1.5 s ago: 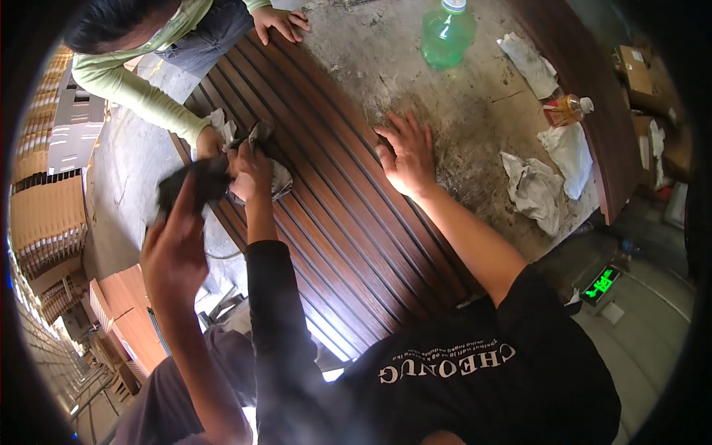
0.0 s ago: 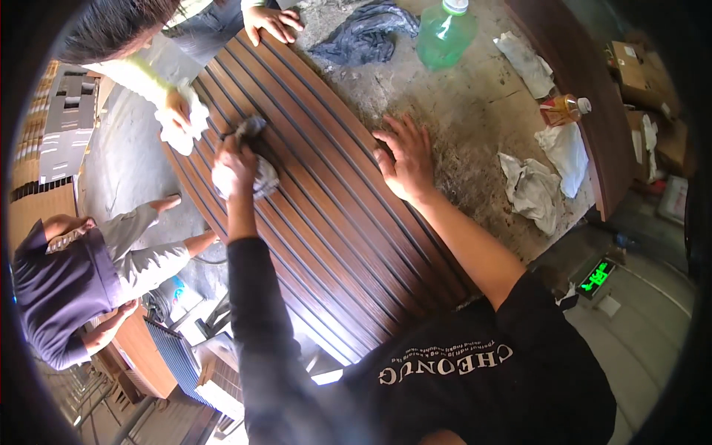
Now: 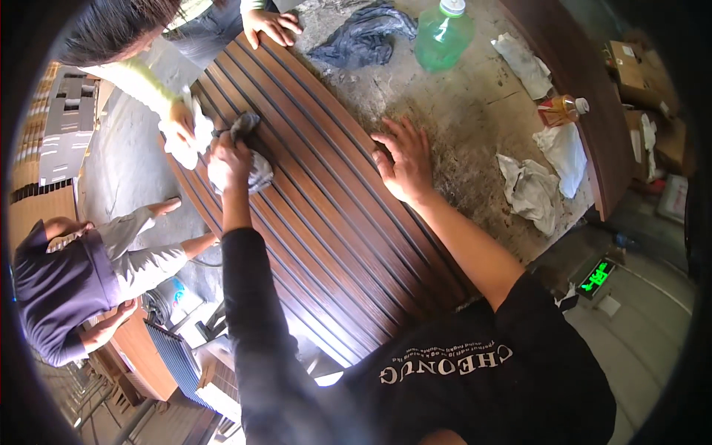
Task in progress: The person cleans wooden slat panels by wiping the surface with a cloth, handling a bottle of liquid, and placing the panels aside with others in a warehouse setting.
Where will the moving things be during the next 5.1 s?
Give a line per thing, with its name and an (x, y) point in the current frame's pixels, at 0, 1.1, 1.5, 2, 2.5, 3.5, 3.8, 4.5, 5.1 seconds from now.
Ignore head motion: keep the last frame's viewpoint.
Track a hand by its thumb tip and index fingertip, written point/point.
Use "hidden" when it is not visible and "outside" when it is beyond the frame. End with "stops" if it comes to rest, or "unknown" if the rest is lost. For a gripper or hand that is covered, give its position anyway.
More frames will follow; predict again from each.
dark grey stained cloth: (250, 159) (295, 214) (365, 352) (349, 343) (344, 338) (307, 259) (308, 259) (263, 249) (230, 209)
left hand: (251, 140)/(247, 135) (286, 204)/(275, 196) (358, 353)/(351, 343) (348, 346)/(335, 340) (344, 343)/(331, 337) (306, 262)/(294, 252) (301, 260)/(290, 250) (259, 251)/(248, 241) (223, 206)/(218, 202)
right hand: (386, 152)/(385, 135) (390, 145)/(390, 130) (397, 162)/(397, 137) unknown

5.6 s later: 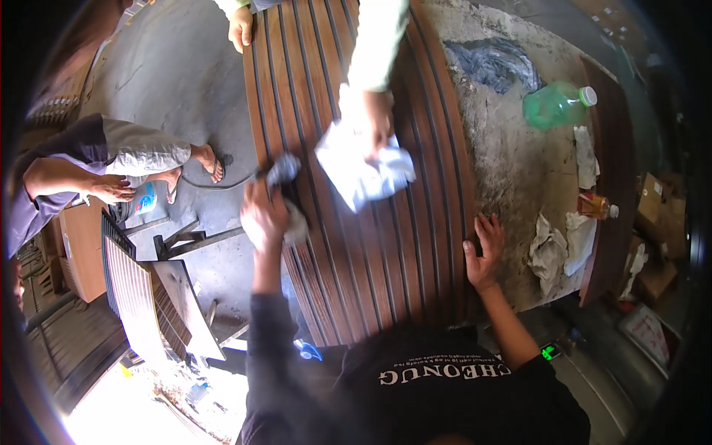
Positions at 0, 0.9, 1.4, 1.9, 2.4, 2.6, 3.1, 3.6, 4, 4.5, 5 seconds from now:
dark grey stained cloth: (285, 198) (324, 318) (329, 322) (333, 356) (334, 329) (335, 327) (326, 313) (323, 308) (325, 311) (365, 334) (315, 330)
left hand: (276, 186)/(268, 177) (319, 321)/(313, 308) (324, 323)/(318, 313) (334, 358)/(327, 349) (334, 336)/(321, 327) (334, 336)/(323, 327) (325, 317)/(314, 309) (322, 316)/(312, 309) (323, 321)/(314, 315) (350, 338)/(344, 330) (309, 338)/(302, 332)
right hand: (468, 243)/(476, 220) (467, 228)/(477, 208) (470, 225)/(478, 205) (470, 220)/(479, 200) (468, 220)/(478, 200) (441, 232)/(456, 209) (337, 288)/(321, 274) (339, 290)/(323, 276) (337, 292)/(323, 277) (341, 288)/(328, 272) (345, 288)/(331, 274)

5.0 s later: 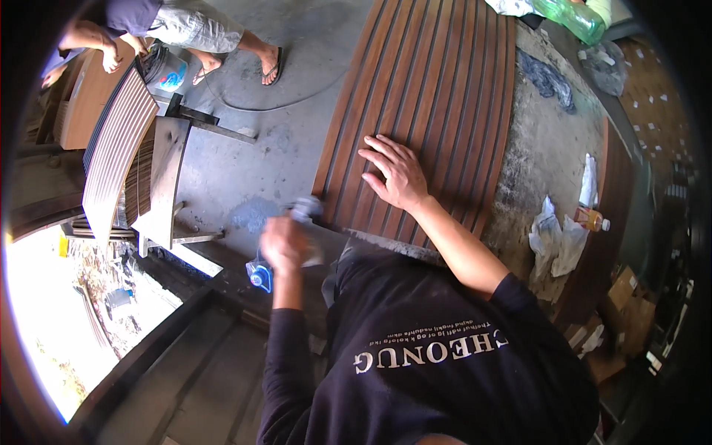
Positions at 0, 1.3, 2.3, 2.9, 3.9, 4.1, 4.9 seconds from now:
dark grey stained cloth: (304, 222) (338, 159) (341, 105) (343, 138) (363, 81) (366, 90) (371, 43)
left hand: (293, 229)/(289, 218) (332, 153)/(326, 143) (339, 92)/(332, 86) (336, 134)/(335, 119) (364, 73)/(365, 60) (369, 79)/(373, 67) (371, 33)/(368, 28)
right hand: (368, 174)/(365, 151) (368, 175)/(370, 149) (476, 180)/(499, 165) (478, 180)/(500, 165) (482, 185)/(498, 171) (481, 187)/(498, 172) (489, 133)/(507, 125)

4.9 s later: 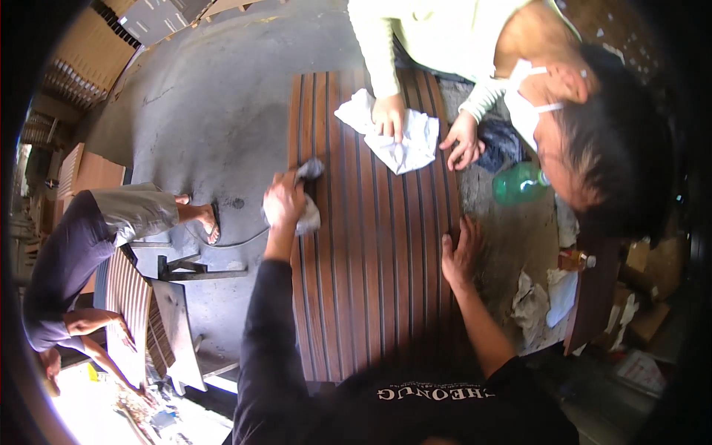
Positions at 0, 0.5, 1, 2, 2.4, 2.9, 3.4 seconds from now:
dark grey stained cloth: (303, 195) (311, 280) (306, 172) (314, 329) (368, 346) (409, 338) (393, 322)
left hand: (299, 184)/(295, 178) (303, 276)/(300, 264) (302, 157)/(298, 152) (308, 322)/(302, 313) (352, 337)/(365, 322) (378, 336)/(388, 313) (367, 333)/(373, 326)
right hand: (444, 237)/(461, 219) (445, 232)/(461, 214) (445, 236)/(462, 219) (452, 235)/(466, 220) (396, 335)/(381, 315) (441, 328)/(437, 327) (435, 316)/(430, 301)

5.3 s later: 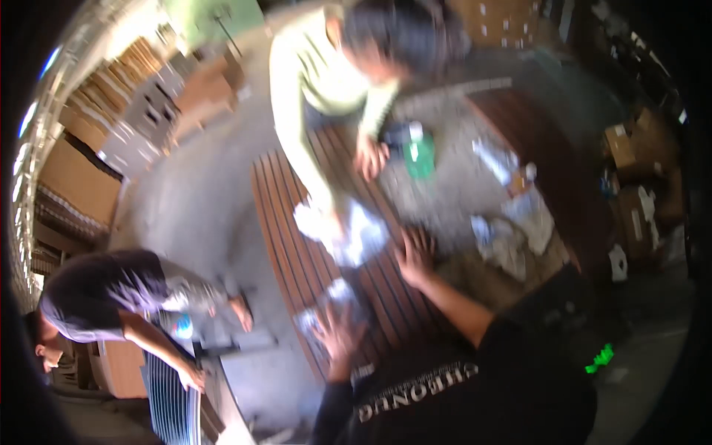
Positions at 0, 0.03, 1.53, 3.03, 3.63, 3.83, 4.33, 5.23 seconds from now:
dark grey stained cloth: (334, 314) (335, 313) (322, 315) (438, 201) stops
greyish white rag: (500, 243) (500, 243) (500, 243) (471, 255) (465, 273) (460, 275) (482, 251) (489, 252)
left hand: (370, 333)/(352, 311) (366, 326)/(349, 305) (331, 310)/(314, 299) (467, 264)/(464, 257) (422, 302)/(441, 281) (441, 298)/(435, 290) (460, 261)/(448, 251) (467, 281)/(460, 272)
right hand: (397, 261)/(407, 239) (396, 255)/(405, 232) (405, 257)/(408, 233) (496, 242)/(482, 242) (484, 250)/(468, 253) (477, 261)/(467, 259) (533, 231)/(534, 227) (542, 239)/(535, 229)

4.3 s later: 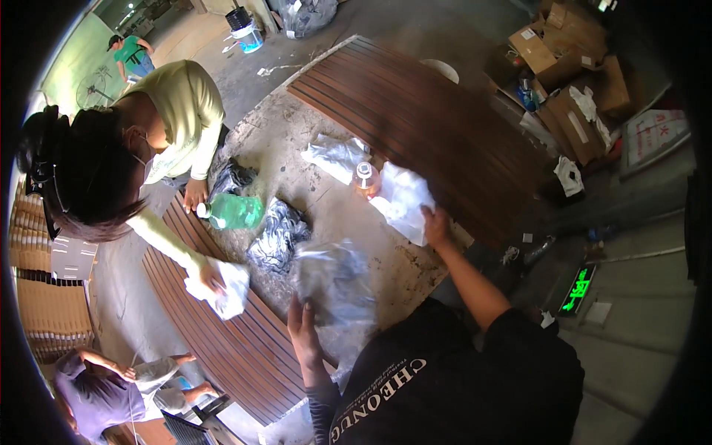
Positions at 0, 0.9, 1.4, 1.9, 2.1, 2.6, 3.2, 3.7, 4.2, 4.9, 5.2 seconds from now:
greyish white rag: (335, 284) (352, 272) (352, 272) (352, 272) (352, 272) (352, 272) (345, 245) (339, 231) stops
white cloth: (403, 201) (402, 215) (334, 268) (222, 428) (252, 392) (262, 380) (262, 381) (261, 375) (392, 361) (416, 359) (408, 368)
left hand: (305, 313)/(297, 299) (333, 319)/(326, 306) (309, 314)/(314, 295) (236, 422)/(232, 425) (266, 388)/(257, 391) (281, 358)/(256, 366) (278, 362)/(256, 367) (279, 365)/(262, 355) (383, 359)/(378, 346) (410, 349)/(399, 341) (401, 362)/(391, 353)
right hand: (416, 212)/(418, 203) (422, 226)/(409, 218) (362, 274)/(351, 265) (374, 192)/(384, 153) (350, 194)/(373, 147) (243, 226)/(241, 178) (353, 282)/(330, 269) (371, 325)/(366, 308) (436, 403)/(439, 401) (454, 403)/(462, 405) (457, 408)/(464, 407)

